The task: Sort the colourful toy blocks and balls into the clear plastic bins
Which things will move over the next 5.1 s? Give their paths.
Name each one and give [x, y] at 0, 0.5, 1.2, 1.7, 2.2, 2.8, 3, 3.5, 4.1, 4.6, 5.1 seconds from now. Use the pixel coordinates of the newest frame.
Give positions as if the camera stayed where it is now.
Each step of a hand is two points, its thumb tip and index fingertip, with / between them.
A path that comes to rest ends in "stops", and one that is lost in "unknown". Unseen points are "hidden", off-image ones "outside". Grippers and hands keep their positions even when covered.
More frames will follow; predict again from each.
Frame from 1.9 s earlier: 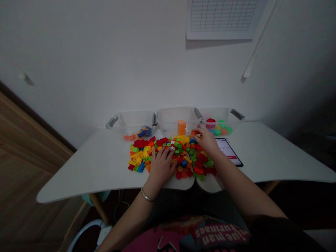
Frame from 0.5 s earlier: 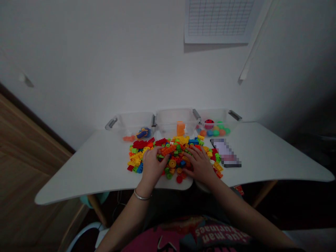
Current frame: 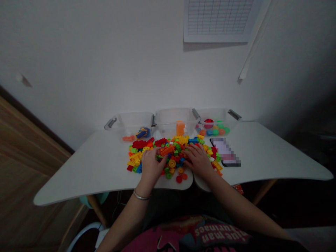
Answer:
orange toy chassis block: [166, 150] [166, 150] [148, 133] [130, 122] [130, 125] [131, 130] stops
small red chassis block: [160, 142] [160, 142] [160, 142] [160, 142] [160, 142] [160, 142] [160, 142] [160, 142] [162, 142] [158, 136] [147, 126]
left hand: [166, 154]/[161, 149] [165, 154]/[160, 149] [147, 138]/[142, 132] [129, 124]/[127, 117] [133, 125]/[130, 129] [145, 127]/[145, 122] [159, 139]/[161, 137] [159, 144]/[160, 141] [160, 143]/[161, 140] [157, 138]/[158, 133] [146, 128]/[144, 124]
right hand: [185, 160]/[182, 152] [177, 174]/[176, 156] [187, 165]/[184, 155] [189, 163]/[186, 154] [189, 163]/[187, 154] [189, 162]/[188, 153] stops

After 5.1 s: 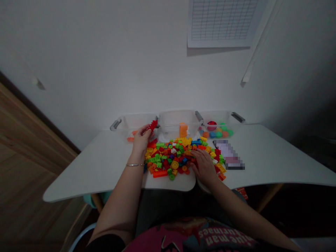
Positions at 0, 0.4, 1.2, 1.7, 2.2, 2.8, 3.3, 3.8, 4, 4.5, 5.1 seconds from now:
small red chassis block: [153, 126] [140, 120] hidden hidden hidden hidden hidden hidden hidden hidden hidden
large red chassis block: [143, 145] [143, 145] [143, 145] [143, 145] hidden hidden [144, 141] [134, 125] [130, 118] [145, 125] [147, 131]
left hand: [151, 129]/[149, 125] [137, 121]/[137, 119] [145, 127]/[143, 129] [143, 134]/[143, 129] [145, 147]/[147, 141] [145, 146]/[149, 141] [143, 144]/[145, 137] [128, 129]/[119, 120] [128, 125]/[122, 115] [141, 126]/[144, 122] [142, 126]/[141, 125]

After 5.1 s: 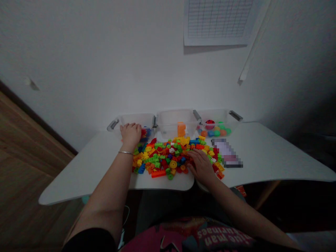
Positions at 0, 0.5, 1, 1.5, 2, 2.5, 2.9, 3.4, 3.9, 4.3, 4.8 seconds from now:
small red chassis block: [153, 141] [153, 141] [154, 140] [152, 140] [141, 121] [144, 126] hidden hidden hidden hidden hidden
left hand: [139, 126]/[139, 125] [153, 139]/[153, 138] [156, 142]/[156, 144] [152, 141]/[153, 140] [137, 126]/[139, 123] [140, 128]/[146, 125] [142, 127]/[144, 127] [150, 133]/[151, 126] [156, 163]/[156, 153] [157, 160]/[157, 153] [156, 159]/[157, 151]

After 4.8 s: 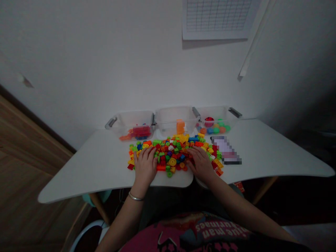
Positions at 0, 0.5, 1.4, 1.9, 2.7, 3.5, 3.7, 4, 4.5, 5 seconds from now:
green and yellow block piece: [154, 156] [154, 156] [152, 156] [142, 140] [135, 115] [143, 130] stops
left hand: [155, 157]/[156, 149] [144, 157]/[144, 153] [147, 160]/[145, 152] [142, 148]/[137, 139] [133, 121]/[129, 110] [137, 125]/[142, 123] [136, 124]/[141, 121] [137, 129]/[140, 124] [143, 153]/[142, 150] [143, 150]/[141, 148]

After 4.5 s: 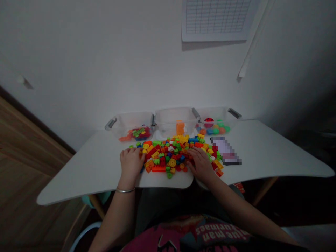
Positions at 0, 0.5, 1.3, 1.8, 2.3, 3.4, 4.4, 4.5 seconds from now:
yellow toy wheel: hidden hidden [180, 156] [183, 155] [215, 114] [207, 131] stops
left hand: [144, 154]/[142, 150] [143, 151]/[142, 149] [177, 157]/[178, 154] [174, 159]/[176, 150] [167, 162]/[167, 150] [166, 159]/[164, 151] stops
right hand: [188, 161]/[186, 152] [188, 161]/[186, 151] [187, 157]/[185, 149] [182, 156]/[179, 152] [212, 116]/[212, 112] [206, 119]/[207, 123] [205, 153]/[197, 151] [204, 154]/[197, 151]

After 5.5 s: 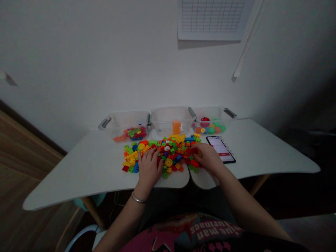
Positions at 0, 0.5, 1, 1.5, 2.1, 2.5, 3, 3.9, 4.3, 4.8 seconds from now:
red block with axles: [192, 150] [186, 150] [180, 149] [179, 148] [173, 144] [130, 117] [131, 126] [124, 134] stops
yellow toy wheel: hidden hidden hidden [187, 148] [191, 148] [196, 148] [195, 148] [192, 148] [184, 155] [179, 154]
left hand: [160, 159]/[160, 151] [172, 155]/[171, 145] [178, 155]/[178, 144] [176, 151]/[174, 143] [169, 145]/[166, 140] [127, 121]/[122, 114] [130, 126]/[133, 124] [153, 136]/[154, 127] [182, 161]/[186, 150] [178, 159]/[180, 148]
right hand: [195, 154]/[191, 150] [189, 154]/[185, 149] [186, 153]/[182, 147] [185, 152]/[187, 141] [189, 151]/[189, 145] [195, 149]/[194, 144] [193, 150]/[192, 145] [190, 150]/[193, 146] [183, 157]/[187, 155] [185, 159]/[184, 155]

